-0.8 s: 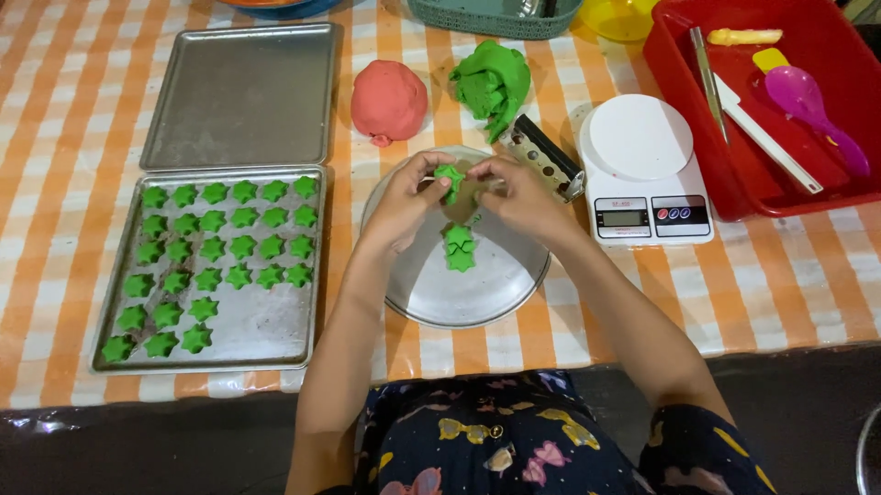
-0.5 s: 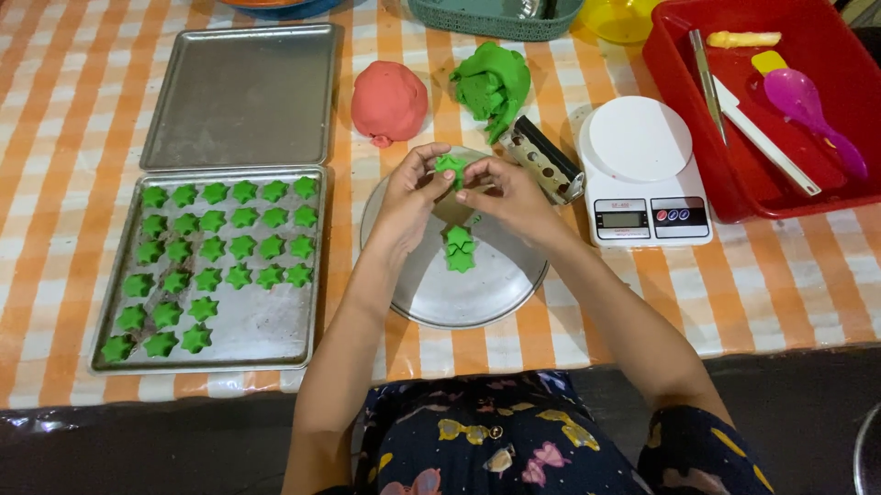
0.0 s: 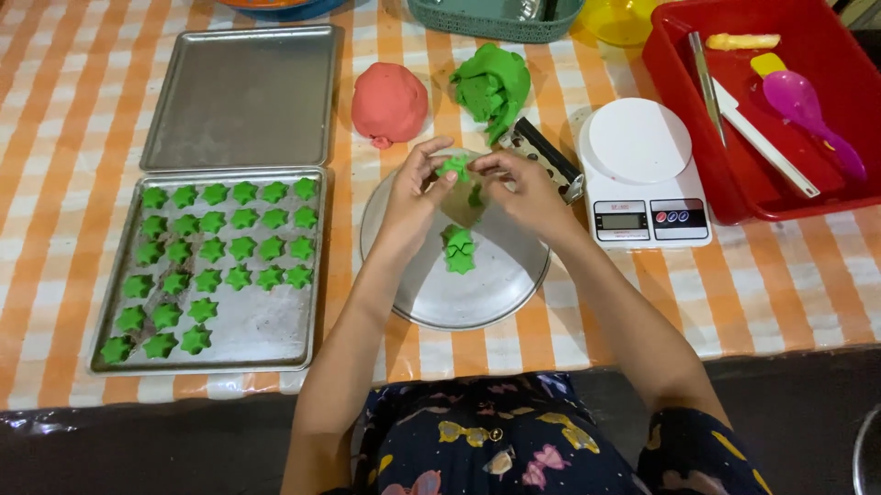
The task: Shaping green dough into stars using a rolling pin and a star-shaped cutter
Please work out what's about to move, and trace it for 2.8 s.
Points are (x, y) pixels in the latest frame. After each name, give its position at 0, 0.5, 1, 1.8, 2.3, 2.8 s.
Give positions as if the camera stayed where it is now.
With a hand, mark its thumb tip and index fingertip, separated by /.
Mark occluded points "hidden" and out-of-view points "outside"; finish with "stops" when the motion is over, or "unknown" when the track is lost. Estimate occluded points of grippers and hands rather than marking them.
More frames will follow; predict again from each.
left hand: (454, 170)/(446, 133) (468, 193)/(461, 147) (454, 185)/(454, 150) (461, 186)/(463, 154) (450, 176)/(452, 153) (461, 183)/(459, 166)
right hand: (485, 181)/(469, 167) (470, 182)/(466, 180) (489, 179)/(475, 164) (477, 179)/(471, 181) (486, 176)/(472, 166) (466, 183)/(467, 176)

